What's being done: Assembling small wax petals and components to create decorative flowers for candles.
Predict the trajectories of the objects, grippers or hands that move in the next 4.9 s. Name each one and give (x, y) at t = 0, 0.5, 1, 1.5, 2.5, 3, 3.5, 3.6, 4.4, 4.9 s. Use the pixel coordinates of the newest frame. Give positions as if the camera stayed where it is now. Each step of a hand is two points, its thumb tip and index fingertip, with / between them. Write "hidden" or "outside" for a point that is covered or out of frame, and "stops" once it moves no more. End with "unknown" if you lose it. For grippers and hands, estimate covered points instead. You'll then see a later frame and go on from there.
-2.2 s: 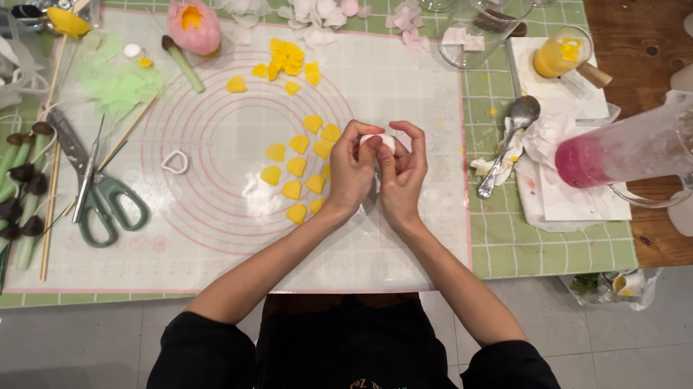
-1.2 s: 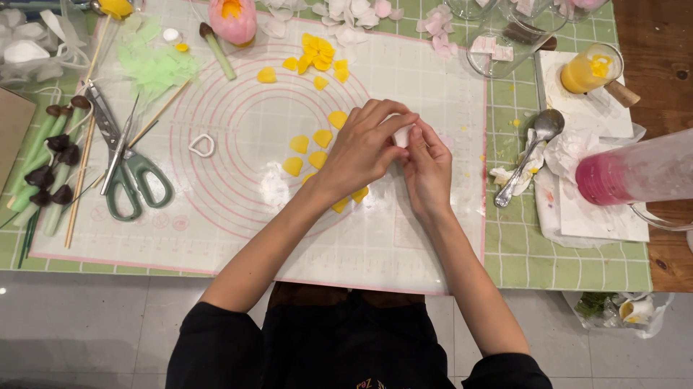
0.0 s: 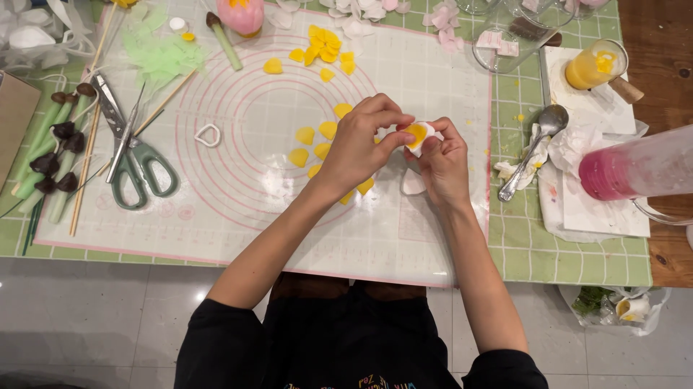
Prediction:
white petal mold half, hollow: (420, 138) (411, 134) (452, 116) (444, 114) (446, 117) (445, 118) (443, 119) (440, 118) (391, 139) (397, 131)
metal needle tool: (126, 134) (126, 134) (126, 134) (129, 111) (262, 187) (265, 186) (220, 169) (215, 164) stops
yellow wax petal: (416, 135) (394, 121) (324, 106) (260, 92) stops
yellow wax petal: (298, 157) (298, 157) (298, 157) (298, 157) (298, 157) (298, 157) (298, 157) (298, 157) (389, 125) (395, 133)
left hand: (411, 138)/(414, 120) (385, 114)/(381, 112) (301, 88)/(297, 77) (166, 141)/(156, 131) (253, 196)/(253, 190) (260, 191)/(259, 191) (240, 166)/(232, 151) (285, 172)/(280, 157) (380, 140)/(382, 134) (389, 155)/(386, 149)
right hand: (435, 134)/(424, 129) (419, 132)/(410, 121) (475, 111)/(453, 94) (468, 108)/(445, 93) (470, 108)/(447, 97) (469, 109)/(446, 97) (467, 110)/(445, 99) (465, 111)/(442, 98) (410, 134)/(385, 126) (411, 131)/(388, 119)

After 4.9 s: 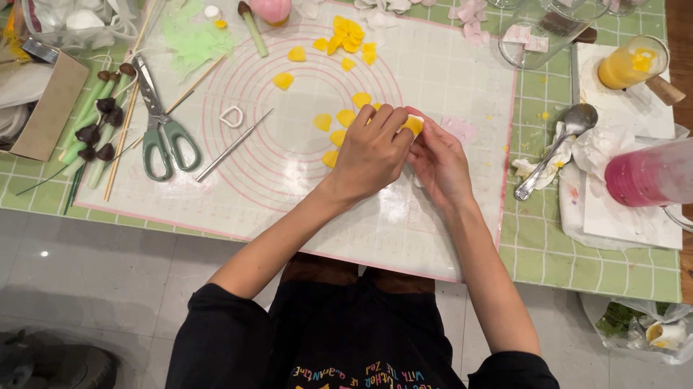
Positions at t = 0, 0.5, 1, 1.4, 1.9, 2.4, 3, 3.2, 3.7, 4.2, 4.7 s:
white petal mold half, hollow: (415, 123) (424, 119) (460, 106) (453, 113) (449, 114) (452, 119) (451, 123) (453, 126) (453, 122) (452, 131) (451, 131)
white petal mold half, domed: (418, 180) (418, 180) (429, 169) (441, 113) (413, 100) (451, 107) (450, 118) (452, 121) (453, 119) (453, 128) (450, 129)
yellow wax petal: (413, 125) (423, 120) (464, 106) (454, 114) (450, 114) (449, 126) hidden hidden hidden hidden hidden
left hand: (405, 145)/(401, 139) (414, 145)/(410, 142) (417, 182)/(441, 159) (442, 106)/(433, 101) (419, 96)/(425, 77) (452, 103)/(449, 93) (447, 114)/(446, 105) (450, 117)/(445, 108) (453, 123)/(456, 103) (448, 127)/(450, 119) (446, 123)/(448, 120)
right hand: (429, 124)/(407, 111) (439, 119)/(418, 104) (486, 110)/(464, 94) (470, 113)/(449, 98) (470, 114)/(451, 97) (471, 117)/(449, 99) (469, 117)/(447, 103) (478, 115)/(445, 103) (458, 123)/(449, 103) (456, 129)/(452, 118) (454, 127)/(451, 119)

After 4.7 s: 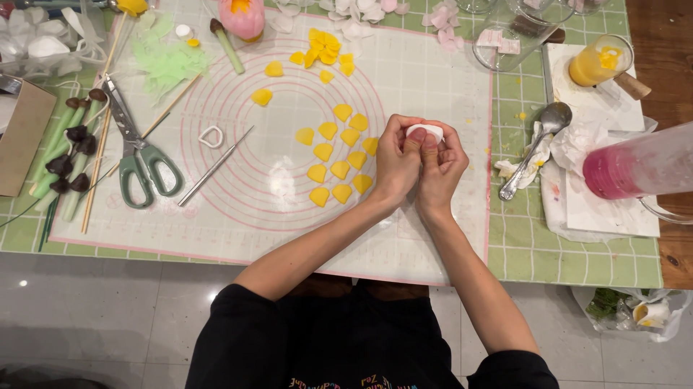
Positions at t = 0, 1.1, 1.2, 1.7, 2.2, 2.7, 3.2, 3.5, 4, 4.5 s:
white petal mold half, hollow: (426, 136) (429, 122) (430, 123) (420, 142) (411, 149) (412, 138) (425, 128) stops
white petal mold half, domed: (424, 134) (387, 164) (389, 198) stops
metal needle tool: (217, 165) (217, 165) (217, 165) (217, 165) (217, 165) (217, 165) (218, 164) (243, 170) (259, 180) (258, 179)
yellow wax petal: hidden (429, 122) (430, 123) (418, 141) (408, 149) (356, 104) (296, 84) stops
left hand: (420, 128)/(422, 125) (383, 171)/(382, 153) (385, 199)/(386, 179) (404, 137)/(407, 121) (405, 147)/(396, 139) (348, 102)/(343, 98) (224, 174)/(215, 162) (230, 177)/(227, 176) (257, 184)/(255, 184) (257, 185)/(257, 185)
right hand: (428, 132)/(424, 124) (444, 126)/(429, 106) (447, 127)/(431, 108) (438, 143)/(426, 138) (424, 148)/(416, 142) (423, 137)/(412, 125) (442, 127)/(426, 117) stops

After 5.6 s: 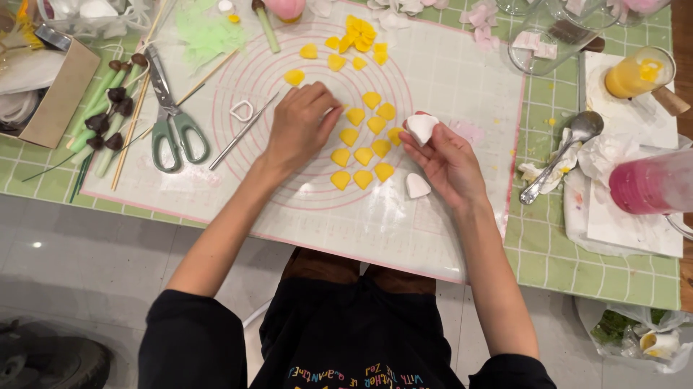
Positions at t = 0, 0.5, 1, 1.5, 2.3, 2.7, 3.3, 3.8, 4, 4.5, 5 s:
white petal mold half, hollow: (420, 128) (421, 130) (422, 130) (455, 116) (451, 125) (448, 128) (437, 141) (437, 141) (437, 139) (440, 132) (464, 125)
white petal mold half, domed: (418, 186) (418, 186) (418, 186) (426, 190) (446, 129) (440, 128) (435, 138) (435, 139) (436, 136) (439, 128) (422, 187)
yellow wax petal: hidden (421, 128) (421, 131) (458, 115) hidden hidden hidden hidden hidden hidden (468, 125)
left hand: (339, 116)/(335, 114) (405, 142)/(409, 135) (400, 148)/(398, 145) (414, 211)/(436, 191) (441, 151)/(470, 103) (448, 160)/(465, 104) (435, 133)/(446, 131) (437, 132)/(443, 132) (436, 130)/(445, 128) (441, 127)/(444, 117) (431, 177)/(427, 168)
right hand: (441, 127)/(418, 116) (436, 128)/(416, 131) (436, 129)/(412, 122) (482, 116)/(458, 104) (473, 117)/(447, 114) (451, 123)/(438, 111) (437, 138)/(434, 125) (439, 137)/(436, 130) (440, 136)/(437, 125) (449, 131)/(435, 117) (489, 127)/(467, 108)

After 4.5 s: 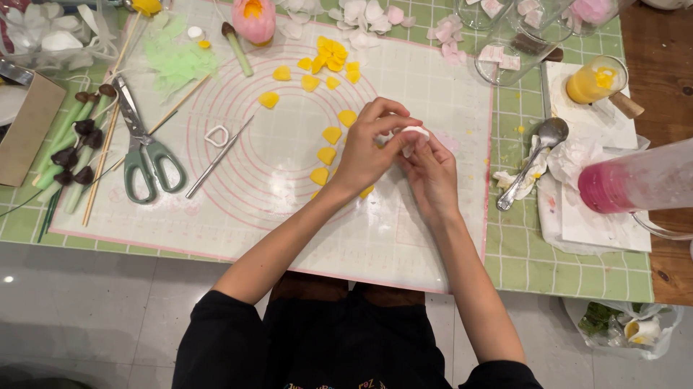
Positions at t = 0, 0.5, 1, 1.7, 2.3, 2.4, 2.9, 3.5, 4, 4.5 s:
white petal mold half, hollow: (415, 137) (436, 130) (418, 145) (422, 130) (418, 130) (420, 129) (419, 130) (419, 130) (417, 128) (401, 129)
white petal mold half, domed: (413, 134) (401, 192) (404, 176) stops
metal needle tool: (220, 157) (220, 157) (220, 157) (222, 144) (278, 140) (285, 137) (297, 136) (265, 120) (267, 127) (267, 127)
yellow wax petal: hidden (436, 130) (413, 145) (262, 124) stops
yellow wax petal: (346, 118) (346, 118) (346, 118) (346, 118) (346, 118) (346, 118) (346, 118) (346, 118) (361, 109) (378, 99)
left hand: (414, 133)/(416, 123) (410, 181)/(405, 173) (411, 144)/(415, 131) (222, 136)/(215, 130) (272, 142)/(273, 132) (281, 142)/(283, 134) (289, 141)/(295, 138) (263, 126)/(265, 119) (347, 127)/(344, 118) (367, 109)/(365, 106)
right hand: (423, 137)/(409, 124) (459, 131)/(439, 113) (431, 141)/(420, 137) (441, 125)/(423, 118) (438, 126)/(419, 119) (439, 126)/(420, 119) (439, 126)/(420, 120) (440, 125)/(419, 118) (437, 127)/(417, 117) (421, 130)/(400, 120)

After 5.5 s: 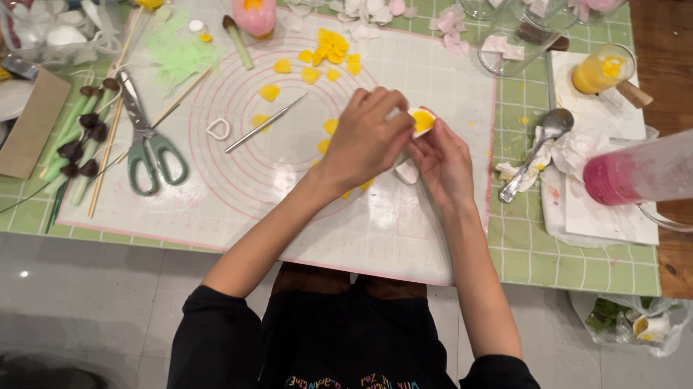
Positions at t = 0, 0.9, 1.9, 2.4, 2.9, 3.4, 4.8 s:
white petal mold half, hollow: (422, 121) (437, 119) (444, 125) (429, 129) (430, 136) (442, 128) (456, 121)
white petal mold half, domed: (407, 172) (434, 116) (441, 123) (429, 127) (429, 135) (437, 135) (413, 165)
yellow wax petal: (422, 121) hidden hidden hidden hidden (439, 131) (458, 120)
left hand: (408, 142)/(408, 133) (455, 126)/(434, 104) (430, 113)/(435, 100) (427, 131)/(433, 113) (425, 136)/(429, 128) (439, 140)/(447, 114) (409, 179)/(412, 152)
right hand: (439, 123)/(419, 112) (468, 116)/(442, 114) (447, 127)/(435, 108) (431, 133)/(429, 116) (432, 137)/(432, 123) (441, 139)/(446, 119) (481, 125)/(459, 106)

